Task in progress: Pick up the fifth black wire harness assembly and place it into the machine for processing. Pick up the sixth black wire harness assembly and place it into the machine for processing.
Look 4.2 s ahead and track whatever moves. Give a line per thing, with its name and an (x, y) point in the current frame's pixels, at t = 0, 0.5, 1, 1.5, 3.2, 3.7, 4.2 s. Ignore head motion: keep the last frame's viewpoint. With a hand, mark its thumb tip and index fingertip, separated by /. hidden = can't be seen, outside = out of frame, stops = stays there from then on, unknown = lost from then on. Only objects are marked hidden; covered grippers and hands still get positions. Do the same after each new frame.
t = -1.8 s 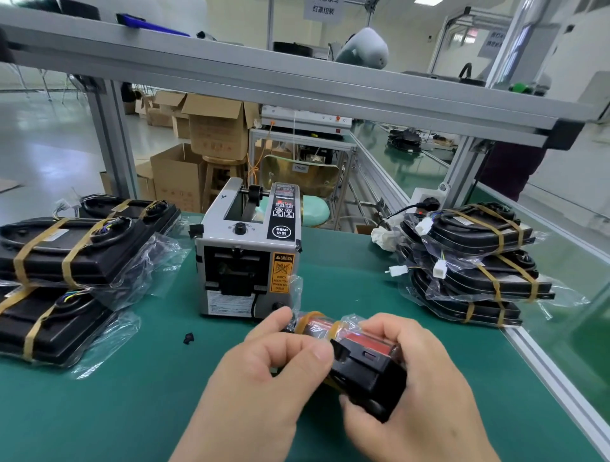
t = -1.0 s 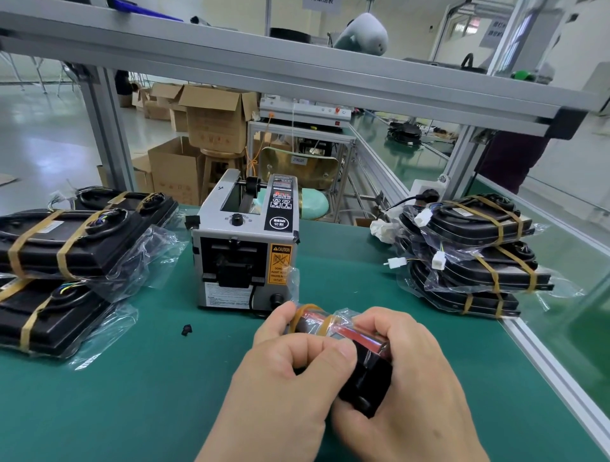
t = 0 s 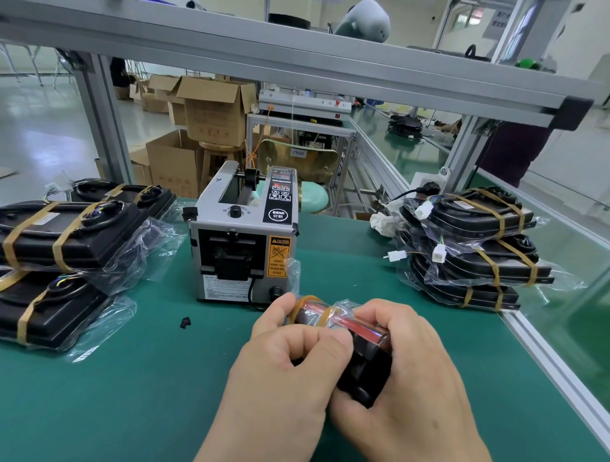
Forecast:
black lamp assembly with wire harness and rubber bands: (355, 349) (357, 349) (349, 352) (355, 344) hidden hidden outside
left hand: (346, 320)/(356, 352) (356, 344)/(366, 353) (371, 331)/(321, 312) (249, 293)/(256, 293) unknown
right hand: (329, 378)/(346, 323) (330, 379)/(346, 322) (335, 382)/(350, 326) (369, 382)/(382, 308) (365, 307)/(361, 312) (340, 327)/(338, 333) (328, 334)/(327, 340)

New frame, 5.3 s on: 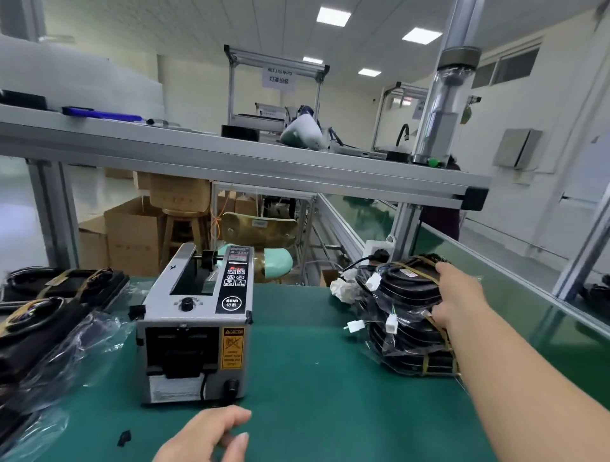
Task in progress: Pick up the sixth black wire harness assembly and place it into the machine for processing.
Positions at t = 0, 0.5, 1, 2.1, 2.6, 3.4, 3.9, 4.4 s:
black lamp assembly with wire harness and rubber bands: hidden hidden hidden (224, 440) (264, 419) (280, 421) stops

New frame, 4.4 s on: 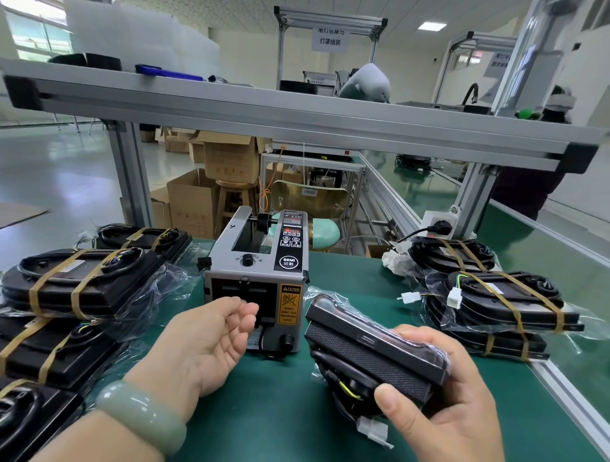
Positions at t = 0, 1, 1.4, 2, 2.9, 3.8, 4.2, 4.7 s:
black lamp assembly with wire harness and rubber bands: (374, 360) (377, 358) (373, 360) (373, 360) (378, 358) (359, 361) stops
left hand: (245, 300)/(254, 305) (239, 304)/(242, 310) (242, 286)/(243, 296) (241, 297)/(246, 299) (238, 298)/(245, 303) (327, 327)/(336, 345) (338, 333)/(351, 361) (338, 339)/(354, 359)
right hand: (373, 401)/(394, 342) (375, 395)/(399, 336) (369, 399)/(396, 339) (368, 401)/(394, 342) (372, 392)/(401, 339) (347, 404)/(375, 355) (340, 403)/(371, 347) (343, 406)/(371, 354)

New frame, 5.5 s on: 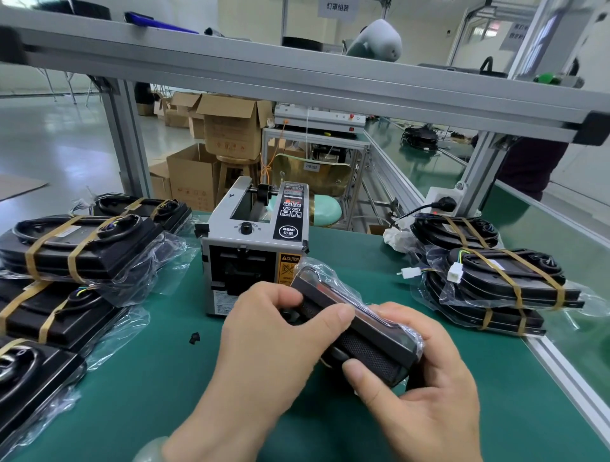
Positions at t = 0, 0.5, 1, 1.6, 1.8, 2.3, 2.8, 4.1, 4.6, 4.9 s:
black lamp assembly with wire harness and rubber bands: (355, 329) (337, 348) (329, 350) (321, 360) (322, 351) (324, 355) (325, 353) (313, 362) stops
left hand: (357, 311)/(316, 295) (284, 310)/(319, 314) (277, 303)/(302, 297) (279, 280)/(292, 278) (243, 278)/(242, 284) (240, 262)/(243, 271) (237, 269)/(243, 277) (276, 320)/(286, 323) (275, 316)/(283, 325) (277, 317)/(283, 333)
right hand: (341, 368)/(371, 315) (347, 415)/(342, 313) (329, 405)/(327, 313) (317, 407)/(296, 304) (320, 398)/(300, 298) (320, 398)/(300, 295) (322, 394)/(303, 293) (307, 397)/(297, 304) stops

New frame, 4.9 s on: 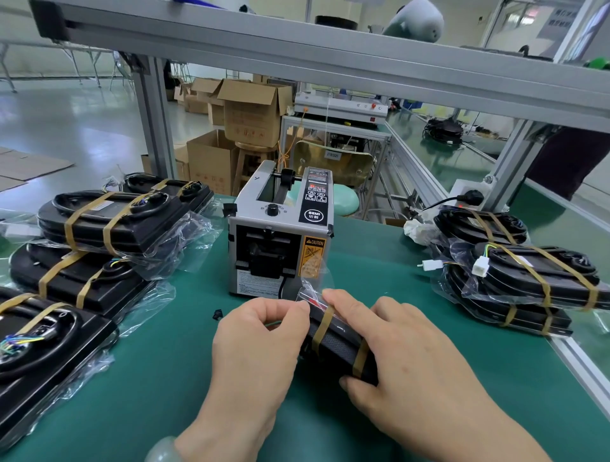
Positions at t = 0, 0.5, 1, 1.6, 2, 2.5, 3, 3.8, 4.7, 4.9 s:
black lamp assembly with wire harness and rubber bands: (338, 338) (340, 340) (368, 351) (383, 326) (380, 328) (378, 327) (379, 339) (372, 345) stops
left hand: (302, 297)/(308, 313) (324, 298)/(317, 272) (306, 282)/(327, 281) (261, 248)/(264, 256) (263, 244)/(267, 249) (269, 257)/(270, 258) (373, 341)/(350, 325) (346, 310)/(370, 319) (355, 314)/(339, 307) (337, 299)/(329, 305)
right hand: (332, 372)/(326, 281) (332, 379)/(324, 285) (386, 365)/(385, 323) (387, 389)/(384, 298) (391, 385)/(386, 301) (387, 389)/(383, 300) (366, 407)/(377, 315) (357, 409)/(373, 315) stops

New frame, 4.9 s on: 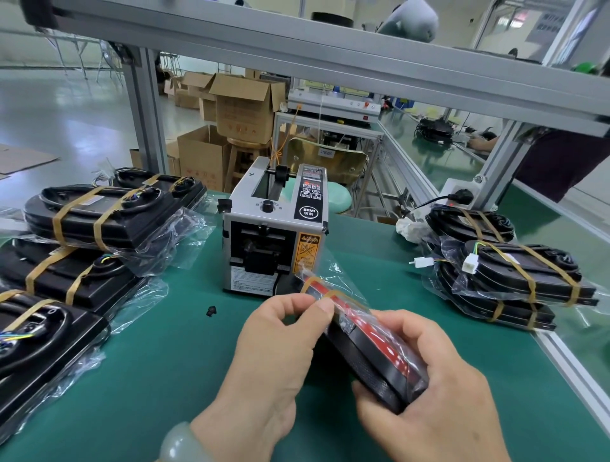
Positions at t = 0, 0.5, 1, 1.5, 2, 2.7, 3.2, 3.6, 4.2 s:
black lamp assembly with wire harness and rubber bands: (367, 339) (375, 332) (357, 320) (365, 322) (349, 323) (359, 320) (380, 314) (371, 316) (364, 323)
left hand: (332, 296)/(324, 302) (395, 396)/(358, 265) (336, 343)/(341, 284) (381, 313)/(387, 237) (343, 299)/(342, 267) (312, 308)/(315, 257) (257, 262)/(262, 265) (259, 242)/(260, 252) (257, 244)/(258, 253)
right hand: (353, 403)/(365, 314) (372, 394)/(367, 305) (374, 337)/(388, 260) (371, 284)/(372, 263) (388, 266)/(372, 259) (334, 380)/(352, 289) (347, 348)/(377, 279) (340, 346)/(369, 276) (334, 351)/(357, 288)

